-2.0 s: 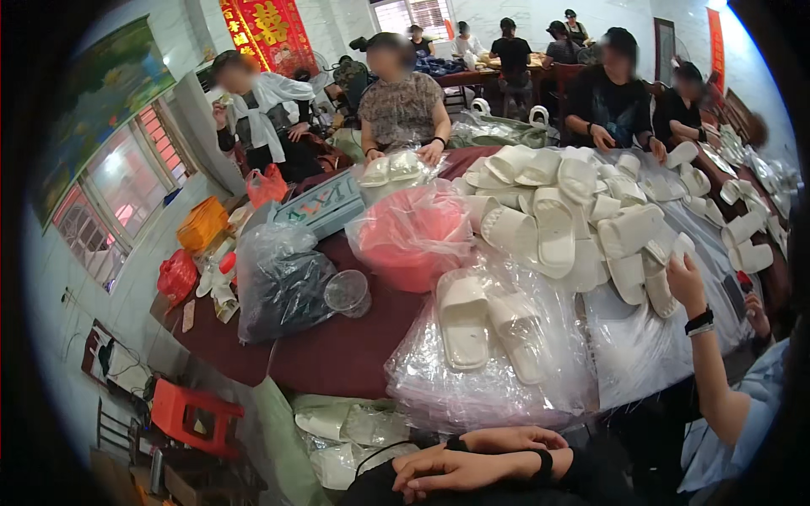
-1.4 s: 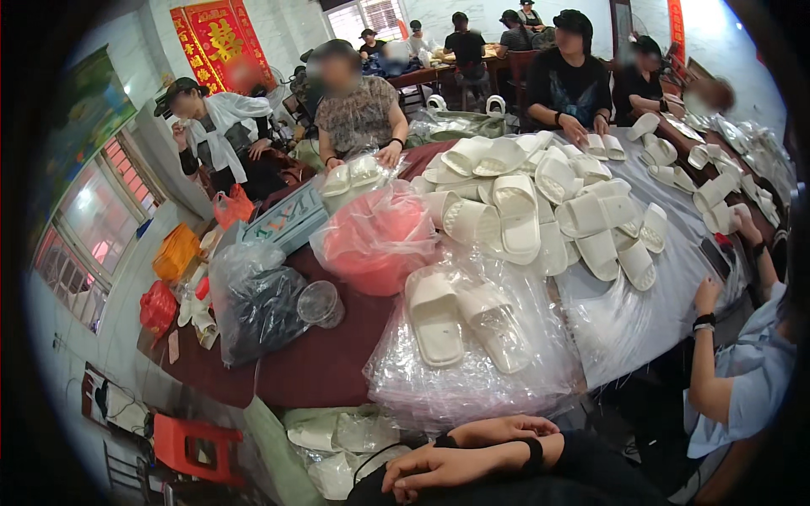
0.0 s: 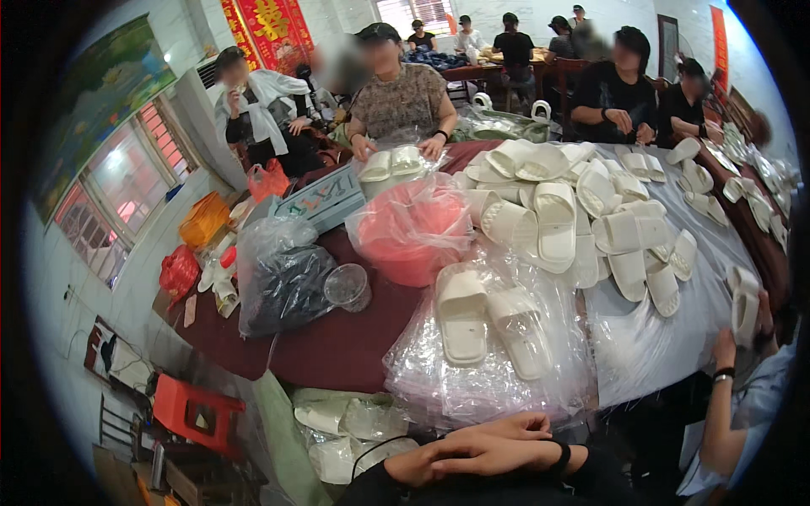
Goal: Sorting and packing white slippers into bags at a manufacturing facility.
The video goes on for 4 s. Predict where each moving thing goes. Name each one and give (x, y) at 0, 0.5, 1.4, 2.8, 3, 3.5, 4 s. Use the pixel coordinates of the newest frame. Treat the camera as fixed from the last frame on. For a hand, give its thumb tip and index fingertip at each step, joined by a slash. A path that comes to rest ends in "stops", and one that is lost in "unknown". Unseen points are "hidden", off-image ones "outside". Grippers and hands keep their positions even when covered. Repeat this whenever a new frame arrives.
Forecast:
left hand: (495, 479)/(493, 483) (510, 426)/(509, 425) (503, 395)/(507, 390) (466, 400)/(472, 408) (467, 400)/(471, 402) (469, 423)/(463, 416) (497, 425)/(492, 415)
right hand: (438, 469)/(417, 466) (519, 406)/(517, 393) (514, 388)/(513, 381) (541, 400)/(534, 397) (539, 399)/(531, 398) (563, 394)/(551, 403) (562, 395)/(549, 407)

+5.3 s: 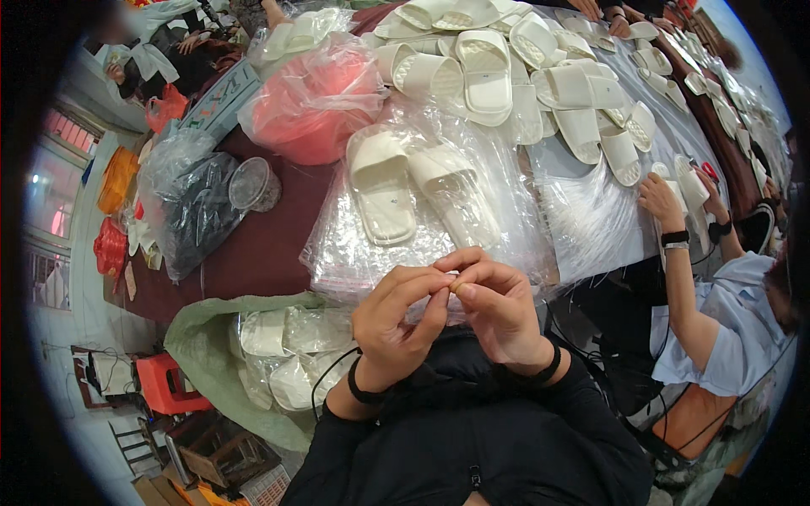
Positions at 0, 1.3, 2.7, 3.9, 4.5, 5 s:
left hand: (441, 290)/(441, 277) (432, 283)/(435, 275) (421, 300)/(436, 299) (435, 308)/(439, 321) (445, 325)/(450, 338) (446, 328)/(456, 335)
right hand: (463, 293)/(454, 287) (452, 295)/(443, 285) (434, 309)/(430, 308) (461, 306)/(463, 284) (476, 344)/(481, 337) (481, 353)/(481, 342)

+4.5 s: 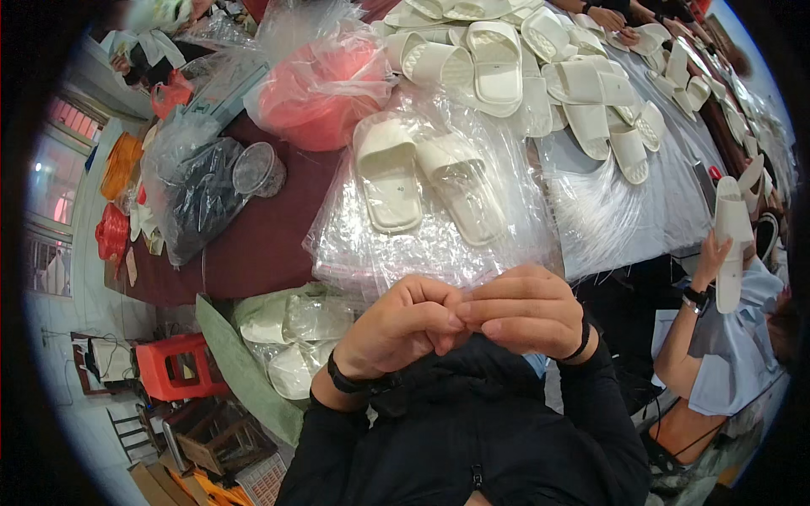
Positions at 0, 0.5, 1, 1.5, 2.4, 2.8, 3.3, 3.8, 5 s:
left hand: (451, 315)/(455, 328) (452, 317)/(462, 325) (453, 311)/(457, 322) (459, 319)/(452, 331) (472, 326)/(463, 317) (473, 326)/(465, 317) (463, 303)/(467, 286) (456, 297)/(460, 283) (438, 263)/(437, 260)
right hand: (481, 335)/(488, 327) (487, 344)/(488, 332) (484, 338)/(481, 330) (485, 344)/(483, 340) (539, 301)/(521, 309) (540, 304)/(530, 311) (488, 311)/(482, 306) (477, 308)/(475, 302) (452, 272)/(448, 270)

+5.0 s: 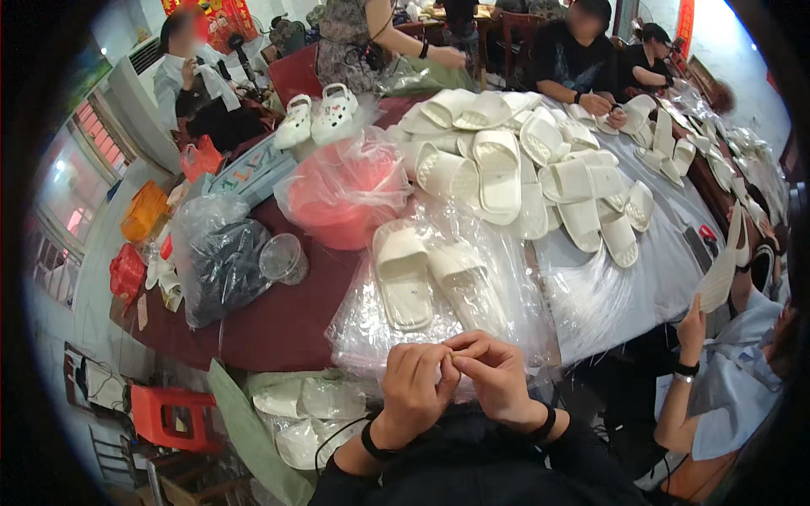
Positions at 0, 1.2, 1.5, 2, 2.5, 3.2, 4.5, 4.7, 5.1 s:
pair of white slippers in clear plastic bag: (435, 283) (435, 283) (435, 283) (435, 283) (436, 295) (379, 357) (303, 441) stops
green woven sack: (276, 428) (276, 428) (276, 428) (276, 428) (276, 428) (276, 428) (306, 419) (298, 434) (297, 430)
left hand: (447, 355)/(446, 352) (426, 357)/(431, 360) (428, 363)/(433, 366) (408, 336)/(394, 325) (418, 330)/(389, 315) (391, 411)/(397, 380) (267, 442)/(246, 449) (255, 449)/(238, 452) (274, 441)/(253, 435)
right hand: (459, 362)/(455, 361) (518, 323)/(499, 340) (516, 326)/(506, 353) (499, 362)/(491, 341) (494, 302)/(482, 289) (513, 400)/(493, 420) (455, 346)/(445, 311) (458, 339)/(446, 303) (459, 340)/(449, 305)

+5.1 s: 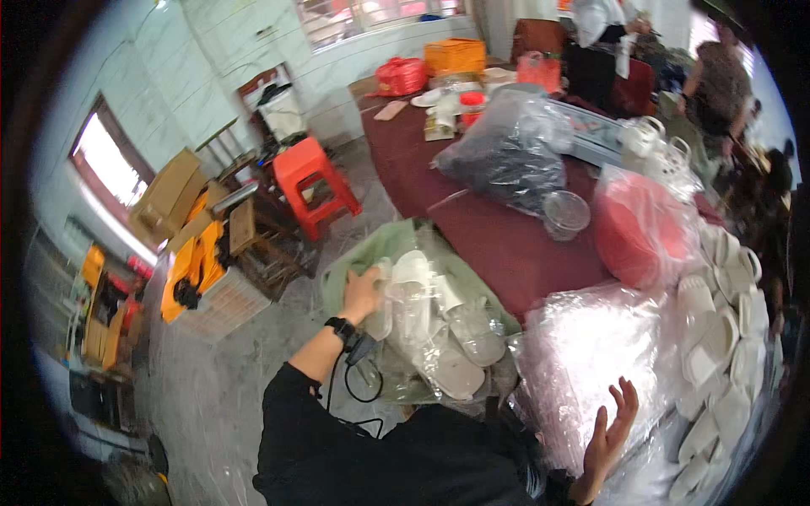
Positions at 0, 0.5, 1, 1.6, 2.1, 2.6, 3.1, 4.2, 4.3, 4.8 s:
green woven sack: (411, 307) (403, 303) (398, 304) (381, 296) (404, 276) (454, 308) (456, 307) (417, 279) (408, 275) (413, 272)
left hand: (388, 292)/(380, 269) (357, 295)/(355, 279) (333, 264)/(337, 228) (329, 191)/(333, 205) (374, 209)/(365, 190) (357, 167)/(382, 174) (401, 184)/(392, 190) (413, 259)/(405, 232) (408, 260)/(400, 226) (397, 248)/(391, 204)
right hand: (605, 409)/(629, 383) (608, 419)/(636, 395) (611, 421)/(639, 396) (610, 417)/(635, 392) (591, 411)/(616, 389) (601, 409)/(627, 388) (583, 408)/(608, 385) (575, 409)/(598, 388) (576, 409)/(600, 389) (581, 413)/(607, 393)

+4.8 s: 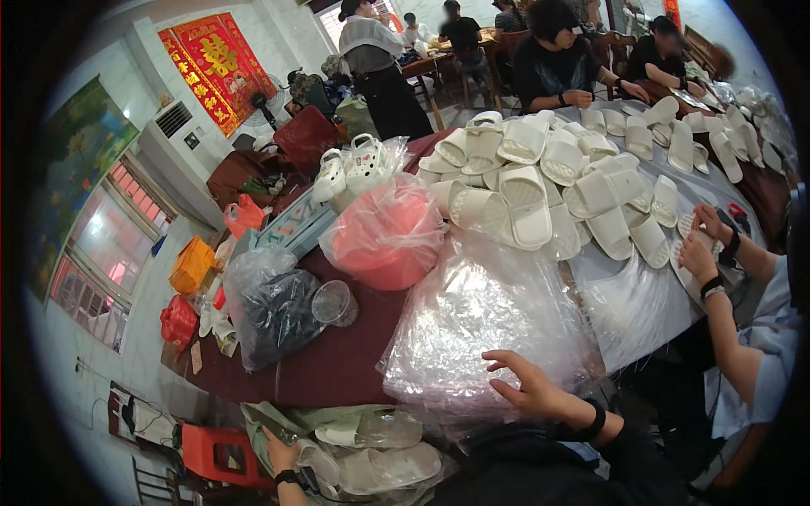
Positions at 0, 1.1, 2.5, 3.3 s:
left hand: (297, 446)/(259, 428) (447, 391)/(435, 367) (483, 377)/(482, 352) unknown

